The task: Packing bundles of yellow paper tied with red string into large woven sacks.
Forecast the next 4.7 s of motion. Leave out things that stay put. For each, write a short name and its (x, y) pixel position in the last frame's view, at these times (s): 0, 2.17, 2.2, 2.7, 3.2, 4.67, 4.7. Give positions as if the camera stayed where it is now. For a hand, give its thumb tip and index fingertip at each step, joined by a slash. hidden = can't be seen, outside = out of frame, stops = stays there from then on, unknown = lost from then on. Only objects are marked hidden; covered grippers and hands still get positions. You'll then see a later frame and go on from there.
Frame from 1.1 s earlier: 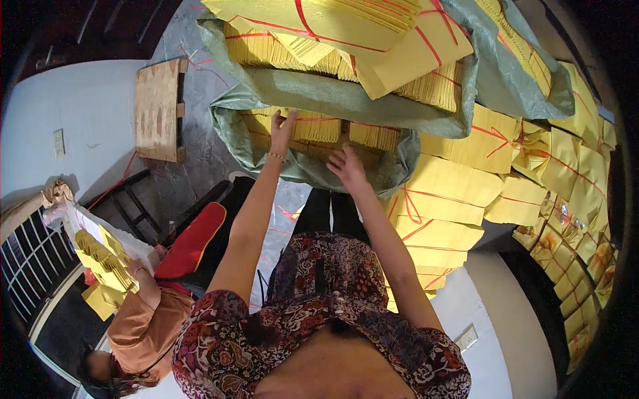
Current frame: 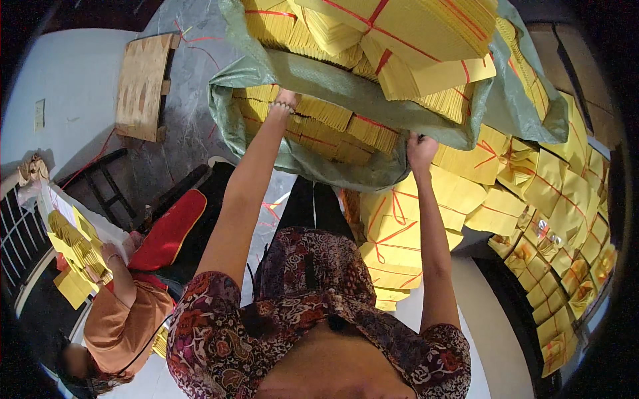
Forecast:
yellow paper bundle tied with red string: (399, 25) (399, 25) (399, 25) outside (303, 175) (328, 158) (328, 159)
green woven sack: (312, 130) (331, 150) stops
left hand: (298, 74)/(294, 67) (336, 86)/(321, 67) (327, 53)/(316, 48) outside/(363, 7) (252, 175)/(289, 162) (315, 138)/(314, 140) (316, 140)/(311, 140)
right hand: (409, 131)/(416, 129) (474, 122)/(476, 115) (487, 99)/(487, 89) outside (335, 199)/(353, 168) (369, 199)/(389, 197) (374, 199)/(396, 200)

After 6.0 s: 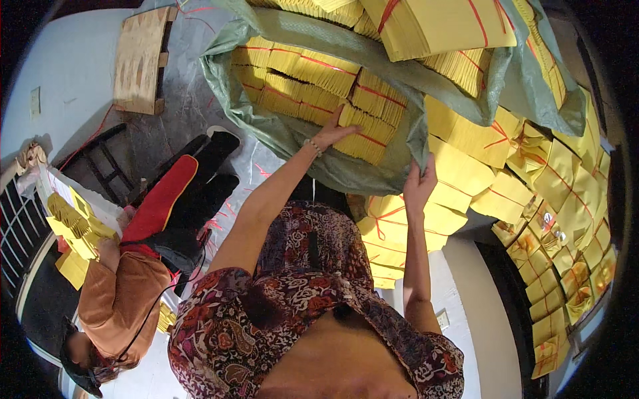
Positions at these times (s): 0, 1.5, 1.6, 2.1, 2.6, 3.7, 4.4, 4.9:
yellow paper bundle tied with red string: (439, 22) (411, 19) (453, 46) (363, 157) (319, 153) (319, 114) stops
left hand: (359, 128)/(342, 105) (380, 22)/(356, 4) (421, 50)/(394, 15) (313, 157)/(331, 145) (286, 143)/(298, 133) (293, 91)/(304, 95) (292, 92)/(294, 99) (265, 24)/(279, 18)
right hand: (418, 161)/(419, 156) (476, 17)/(454, 7) (520, 63)/(506, 46) (400, 175)/(442, 133) (335, 178)/(381, 136) (299, 126)/(347, 113) (320, 136)/(350, 114) (428, 60)/(422, 54)

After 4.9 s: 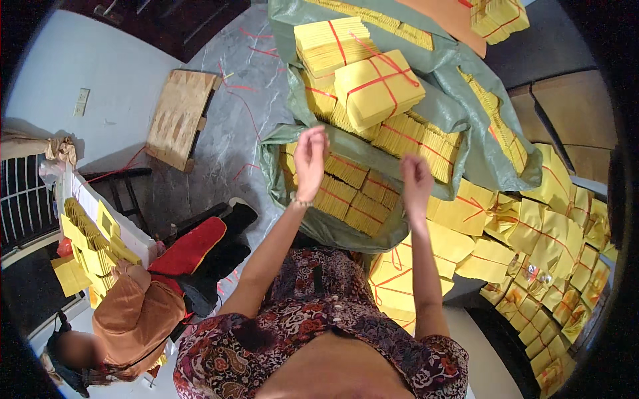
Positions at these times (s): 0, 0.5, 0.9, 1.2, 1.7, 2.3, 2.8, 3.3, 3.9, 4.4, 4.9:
yellow paper bundle tied with red string: (378, 89) (375, 89) (384, 99) (383, 163) (316, 204) (294, 164) (291, 153) (284, 137) (278, 133) stops
green woven sack: (337, 190) (337, 190) (337, 190) (337, 190) (331, 185) (339, 186) (333, 182) (323, 175) (325, 180) (329, 181) (322, 177)
left hand: (317, 136)/(324, 133) (356, 91)/(348, 91) (366, 108)/(350, 94) (354, 169)/(347, 137) (272, 184)/(265, 183) (259, 145)/(259, 145) (272, 133)/(253, 124) (259, 119)/(257, 120) (254, 120)/(253, 122) (258, 121)/(254, 121) (289, 51)/(277, 42)
right hand: (408, 163)/(404, 159) (413, 71)/(400, 76) (431, 87)/(415, 85) (420, 166)/(439, 127) (349, 209)/(359, 190) (309, 172)/(341, 164) (291, 162)/(332, 156) (282, 141)/(321, 143) (267, 140)/(306, 143) (282, 165)/(294, 152) (373, 84)/(386, 64)

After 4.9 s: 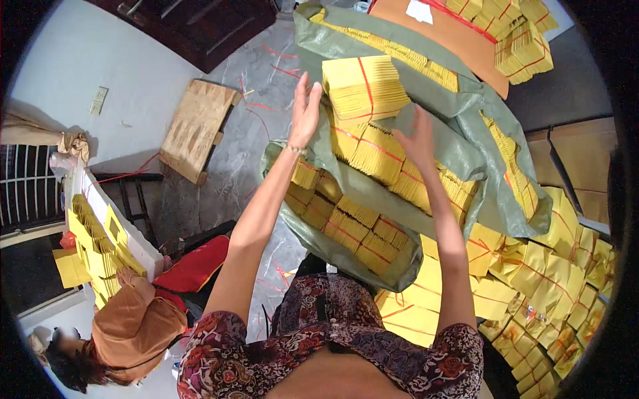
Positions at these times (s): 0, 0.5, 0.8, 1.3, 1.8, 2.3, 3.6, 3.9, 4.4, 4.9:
yellow paper bundle tied with red string: (363, 88) (371, 89) (369, 151) (340, 251) (341, 211) (337, 193) (335, 189) (330, 184) stops
left hand: (319, 86)/(306, 73) (332, 70)/(324, 61) (298, 132)/(323, 121) (297, 224)/(318, 223) (307, 188)/(325, 189) (321, 181)/(331, 181) (336, 174)/(324, 168) (328, 164)/(326, 165) (322, 179)/(306, 178) (331, 178)/(312, 181)
right hand: (399, 127)/(414, 107) (391, 117)/(398, 99) (405, 181)/(418, 153) (366, 272)/(373, 234) (360, 219)/(375, 195) (349, 198)/(385, 188) (374, 173)/(367, 172) (378, 176)/(372, 176) (370, 183)/(364, 187) (393, 182)/(385, 180)

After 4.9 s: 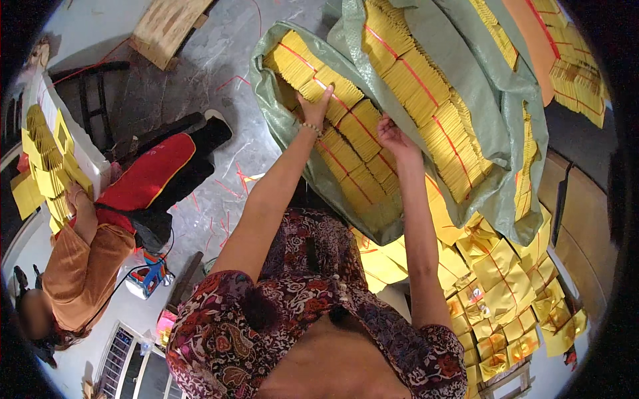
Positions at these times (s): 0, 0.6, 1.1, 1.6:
green woven sack: (334, 135) (334, 135) (356, 162) (348, 149)
left hand: (331, 88)/(305, 86) (313, 88)/(301, 83) (310, 190)/(318, 150) (291, 139)/(300, 132)
right hand: (405, 118)/(397, 113) (356, 130)/(354, 125) (324, 195)/(330, 188) (355, 206)/(358, 199)

